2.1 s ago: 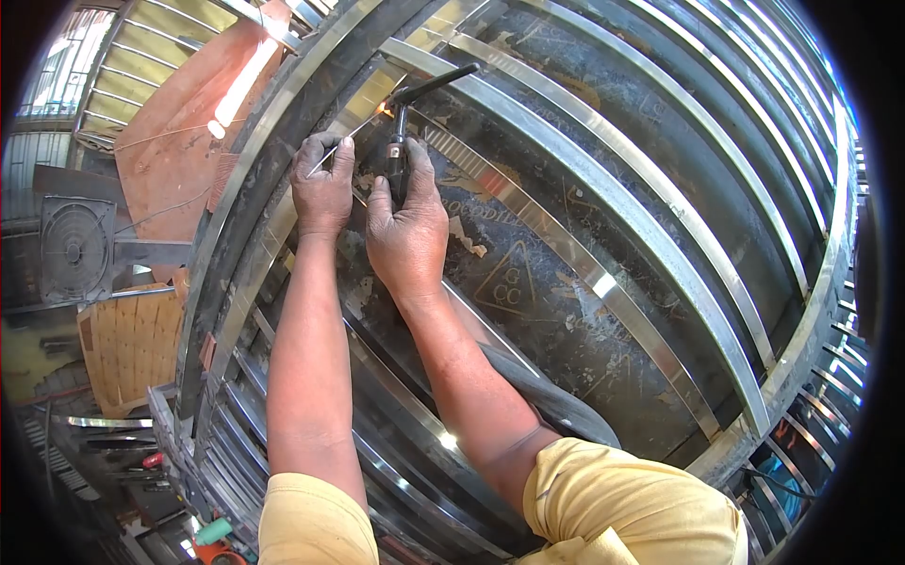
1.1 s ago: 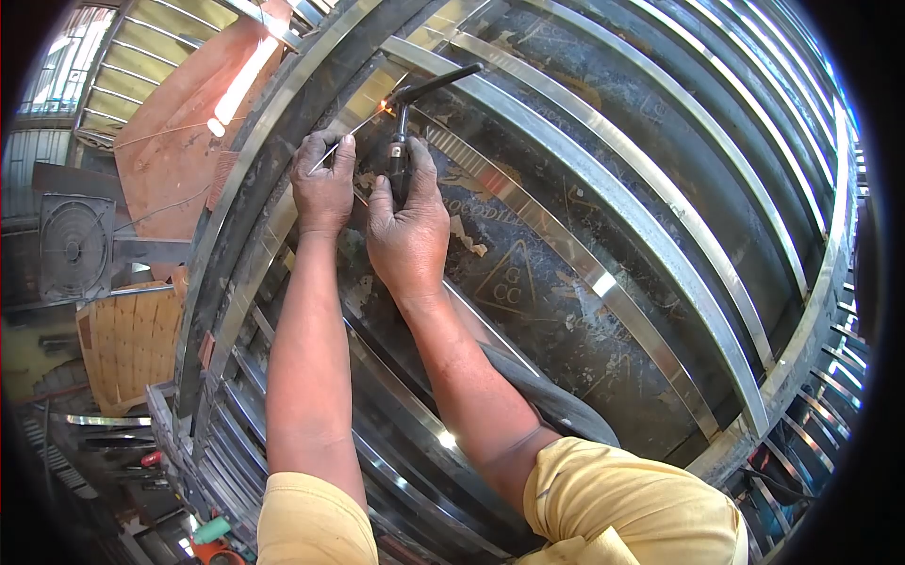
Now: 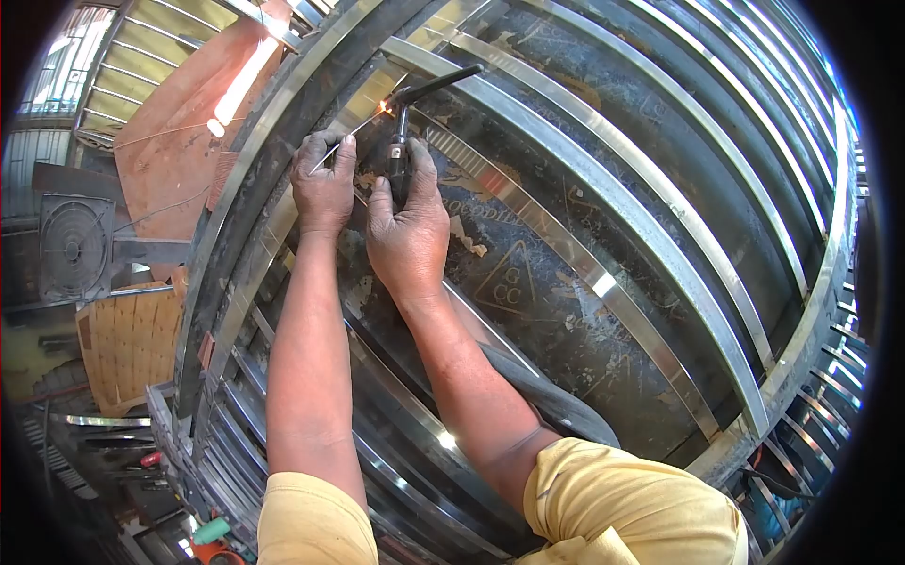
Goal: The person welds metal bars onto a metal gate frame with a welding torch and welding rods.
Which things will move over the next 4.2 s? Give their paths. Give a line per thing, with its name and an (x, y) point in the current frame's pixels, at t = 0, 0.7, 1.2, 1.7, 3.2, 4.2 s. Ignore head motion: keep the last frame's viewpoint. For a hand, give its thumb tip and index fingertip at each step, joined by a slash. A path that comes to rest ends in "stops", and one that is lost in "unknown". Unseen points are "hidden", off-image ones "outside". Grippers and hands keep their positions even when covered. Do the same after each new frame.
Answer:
black TIG welding torch: (397, 151) (479, 205) (486, 204) (469, 204) hidden hidden
thin welding filler rod: (346, 138) (356, 135) (348, 226) (348, 366) outside outside
left hand: (347, 139)/(339, 137) (354, 144)/(351, 143) (370, 125)/(366, 142) (354, 353)/(345, 349) outside outside
right hand: (384, 183)/(421, 142) (448, 245)/(518, 209) (461, 243)/(528, 209) (445, 240)/(512, 199) unknown

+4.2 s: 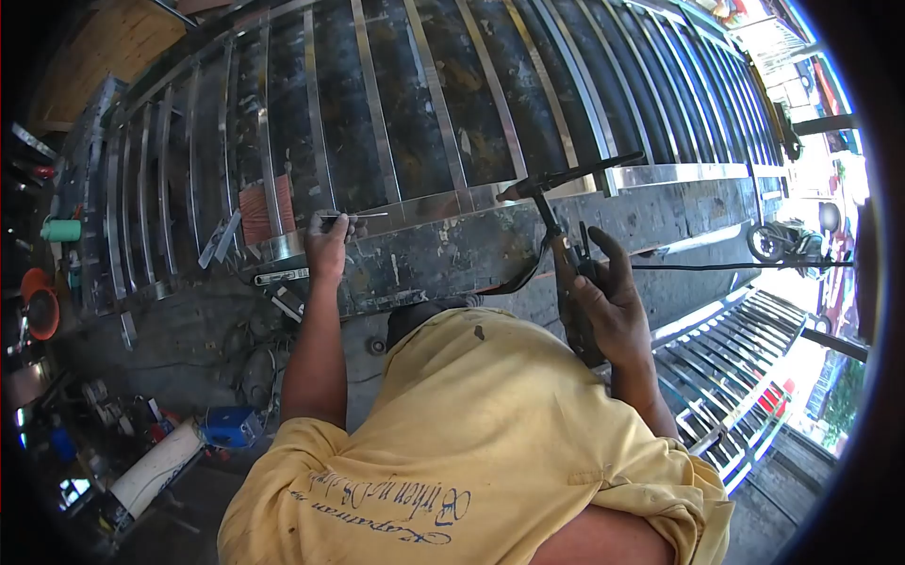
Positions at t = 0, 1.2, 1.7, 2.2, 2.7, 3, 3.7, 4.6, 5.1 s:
black TIG welding torch: (564, 254) (426, 168) (420, 182) (416, 182) (415, 181) (418, 178) (412, 182) (414, 181) (415, 190)
thin welding filler rod: (353, 216) (368, 207) stops
right hand: (575, 280)/(589, 233) (436, 182)/(442, 152) (430, 196)/(431, 172) (427, 194)/(425, 173) (425, 194)/(421, 174) (428, 190)/(427, 171) (425, 193)/(420, 174) (426, 193)/(426, 171) (427, 209)/(426, 178)

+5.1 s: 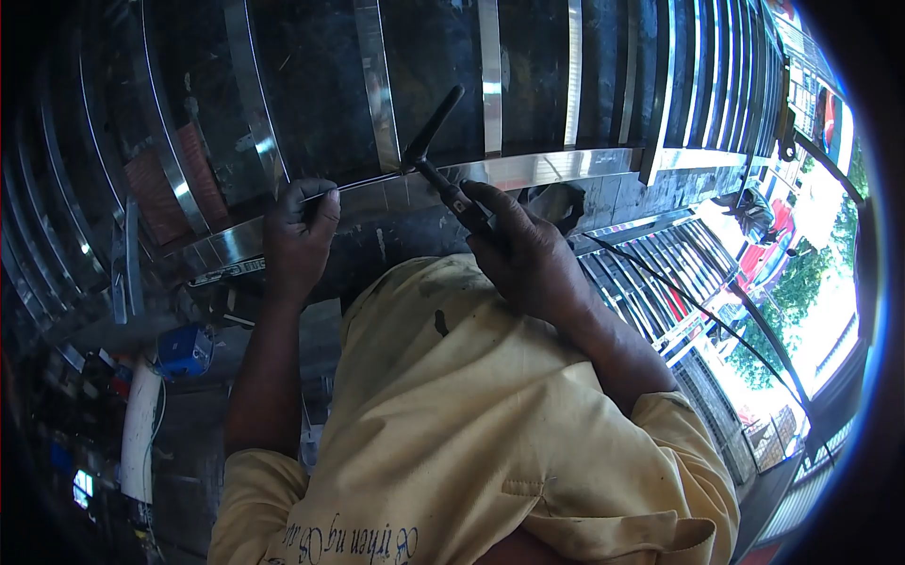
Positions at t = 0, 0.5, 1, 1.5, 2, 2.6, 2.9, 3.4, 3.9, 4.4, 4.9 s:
thin welding filler rod: (352, 185) (352, 185) (351, 185) (353, 185) (353, 184) (351, 184) (349, 184) (348, 184) (345, 185) (325, 199) (358, 243)
left hand: (333, 195)/(331, 192) (333, 194)/(332, 192) (332, 195)/(330, 190) (332, 195)/(330, 189) (334, 194)/(332, 190) (334, 196)/(332, 189) (330, 194)/(330, 191) (333, 190)/(331, 189) (330, 193)/(329, 190) (317, 208)/(316, 200) (345, 258)/(343, 248)
right hand: (479, 246)/(478, 184) (477, 245)/(472, 187) (478, 242)/(469, 187) (476, 243)/(473, 184) (478, 241)/(471, 184) (475, 240)/(468, 183) (479, 239)/(472, 180) (475, 230)/(462, 178) (473, 225)/(459, 175) (471, 223)/(457, 174) (477, 224)/(466, 170)

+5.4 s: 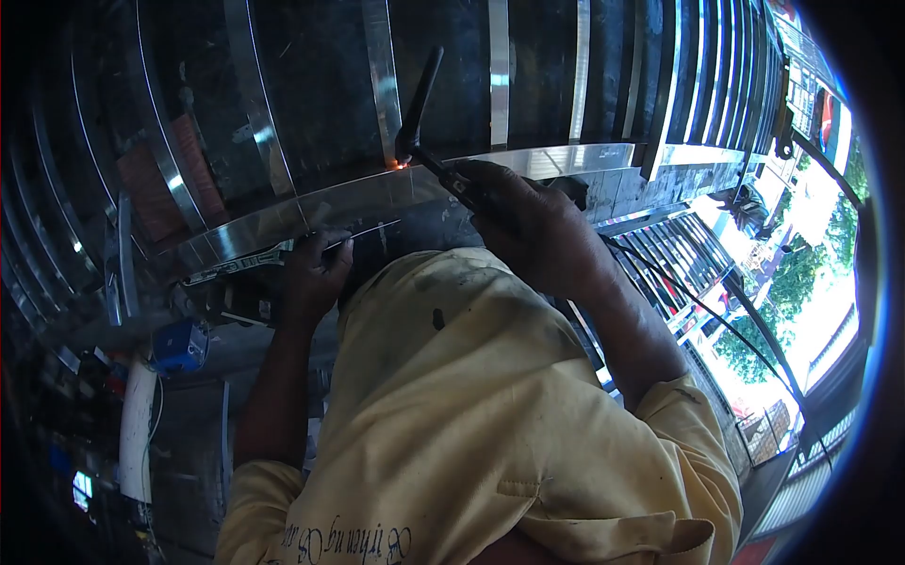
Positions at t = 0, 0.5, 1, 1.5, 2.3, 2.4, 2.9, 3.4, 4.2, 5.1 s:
black TIG welding torch: (455, 182) (455, 181) (454, 182) (450, 182) (445, 181) (447, 180) (445, 180) (441, 183) (357, 199) (313, 205)
right hand: (485, 219)/(470, 167) (480, 216)/(466, 164) (482, 217)/(468, 167) (475, 217)/(462, 165) (470, 216)/(454, 167) (472, 216)/(457, 165) (472, 218)/(456, 171) (469, 217)/(452, 167) (393, 240)/(371, 172) (355, 241)/(322, 185)

